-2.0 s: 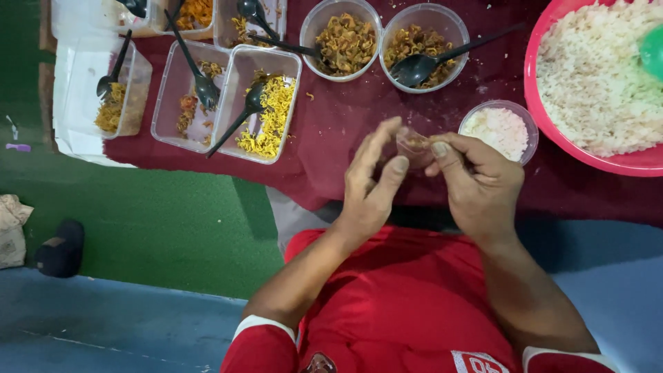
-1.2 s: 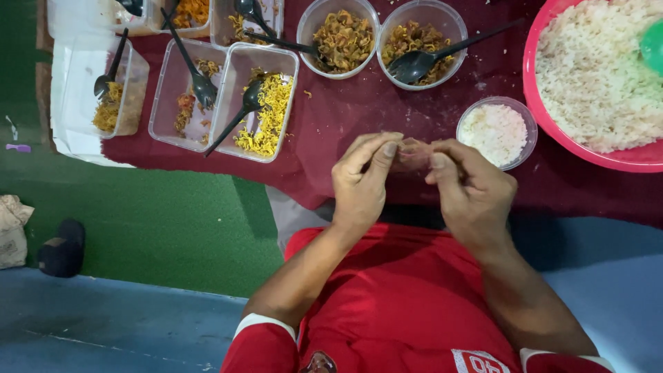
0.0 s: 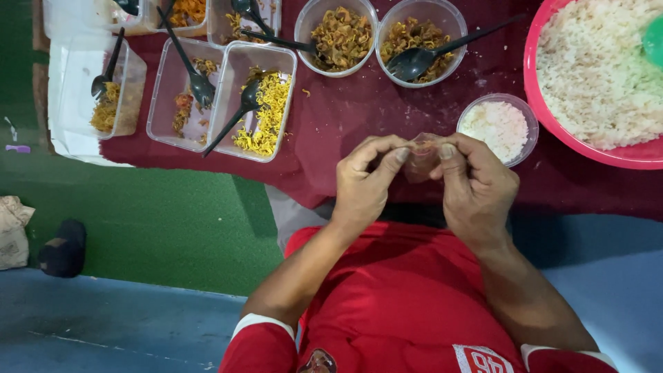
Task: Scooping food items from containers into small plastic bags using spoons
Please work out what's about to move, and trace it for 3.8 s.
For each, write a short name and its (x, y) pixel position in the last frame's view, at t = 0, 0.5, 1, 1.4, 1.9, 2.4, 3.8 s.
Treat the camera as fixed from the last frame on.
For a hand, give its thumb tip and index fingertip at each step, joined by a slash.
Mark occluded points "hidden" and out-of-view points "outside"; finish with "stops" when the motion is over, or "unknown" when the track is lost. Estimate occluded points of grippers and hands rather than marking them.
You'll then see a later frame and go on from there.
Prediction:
small clear zip bag with brown food: (423, 156) (427, 157) (423, 146) (413, 142) (422, 158) (436, 147) (436, 147)
left hand: (406, 149)/(407, 145) (406, 152)/(409, 148) (380, 148)/(377, 121) (401, 172)/(395, 120) (384, 149)/(374, 121) (405, 160)/(396, 136) (417, 150)/(420, 130)
right hand: (444, 141)/(435, 141) (419, 161)/(433, 133) (450, 147)/(446, 143) (422, 155)/(418, 154) (433, 145)/(430, 140) (447, 168)/(444, 153) (405, 186)/(413, 170)

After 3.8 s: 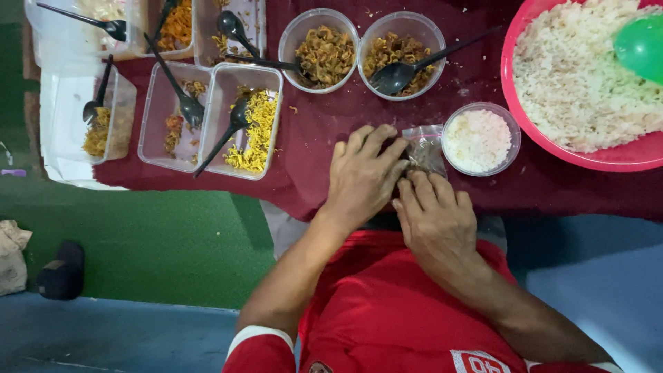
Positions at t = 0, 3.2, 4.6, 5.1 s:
left hand: (405, 160)/(406, 141) (402, 155)/(386, 168) stops

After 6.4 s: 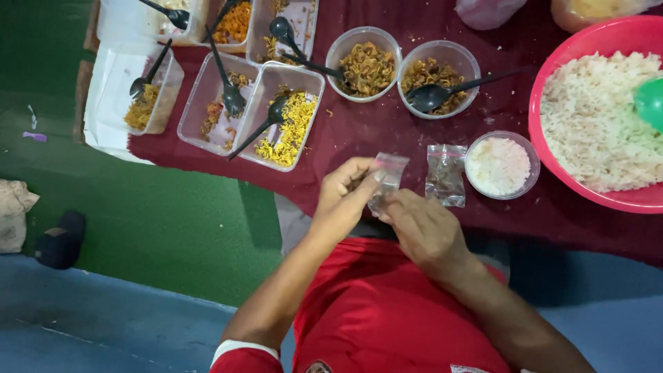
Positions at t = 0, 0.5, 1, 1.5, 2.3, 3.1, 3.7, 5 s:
small clear zip bag with pink seal: (385, 181) (385, 200) (391, 216) (396, 203) (387, 186) (395, 178) (391, 173) (373, 165)
left hand: (377, 176)/(382, 168) (373, 183)/(378, 178) (383, 193)/(386, 187) (412, 232)/(391, 175) (418, 186)/(400, 166) (397, 176)/(397, 157) (397, 177)/(398, 167) (393, 176)/(383, 162)
right hand: (381, 214)/(385, 206) (392, 203)/(393, 177) (392, 196)/(386, 188) (388, 205)/(401, 207) (395, 194)/(404, 183) (385, 181)/(395, 180) (392, 198)/(388, 166) (371, 179)/(370, 169)

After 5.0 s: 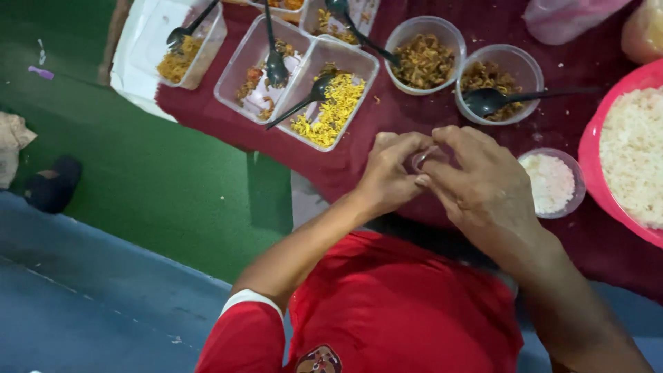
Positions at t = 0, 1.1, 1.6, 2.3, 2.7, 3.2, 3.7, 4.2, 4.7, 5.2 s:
small clear zip bag with pink seal: (425, 160) (402, 135) (407, 134) stops
black plastic spork: (346, 19) (346, 19) (346, 19) (346, 19) (346, 19) (339, 6) outside outside (361, 4) (358, 10)
left hand: (441, 174)/(433, 158) (431, 148)/(411, 139) (431, 141)/(421, 132) stops
right hand: (423, 173)/(424, 162) (412, 153)/(409, 122) (357, 37)/(360, 27) outside (369, 2)/(356, 1) (362, 4)/(359, 19) outside outside/(358, 8) outside outside/(385, 3)

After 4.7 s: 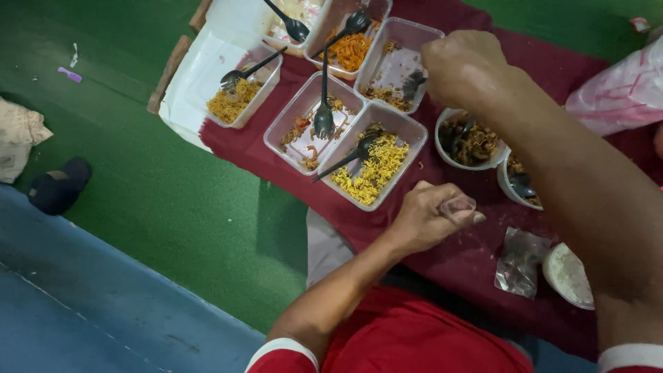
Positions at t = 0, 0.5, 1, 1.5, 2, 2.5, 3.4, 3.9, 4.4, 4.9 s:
black plastic spork: (416, 80) (415, 86) (416, 89) (405, 68) (395, 77) (405, 50) (396, 60) (396, 66) (397, 67) (408, 59)
right hand: (440, 76)/(442, 79) (449, 70)/(446, 87) (451, 69)/(447, 89) (423, 58)/(418, 59) (394, 53)/(398, 56) (406, 34)/(405, 35) (404, 42)/(402, 48) (405, 43)/(404, 52) (410, 45)/(410, 59) (430, 40)/(424, 57)

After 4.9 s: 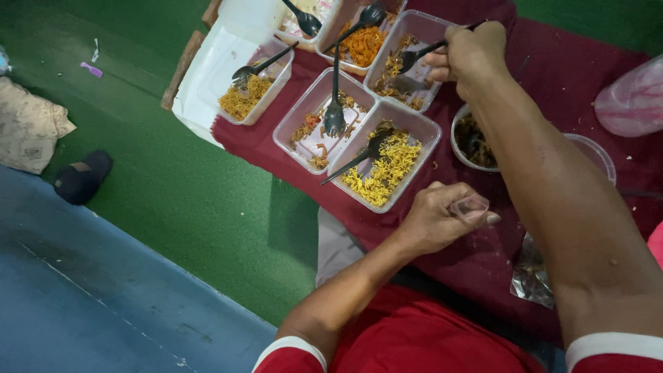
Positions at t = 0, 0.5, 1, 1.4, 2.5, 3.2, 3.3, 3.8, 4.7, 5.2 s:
black plastic spork: (425, 52) (428, 52) (432, 45) (439, 48) (535, 117) (548, 198) (549, 198) (536, 203) (512, 224) (486, 220)
left hand: (496, 217)/(485, 212) (495, 217)/(484, 210) (493, 215)/(480, 209) (489, 215)/(475, 210) (494, 219)/(469, 213) (486, 215)/(467, 206) (480, 212)/(466, 205) (486, 216)/(466, 201) (491, 225)/(477, 211) (485, 224)/(471, 206)
right hand: (449, 31)/(442, 50) (452, 32)/(459, 42) (457, 24)/(450, 37) (466, 23)/(456, 40) (585, 87)/(577, 110) (590, 180)/(598, 184) (590, 181)/(599, 184) (569, 188)/(574, 191) (498, 223)/(507, 215) (494, 234)/(492, 220)

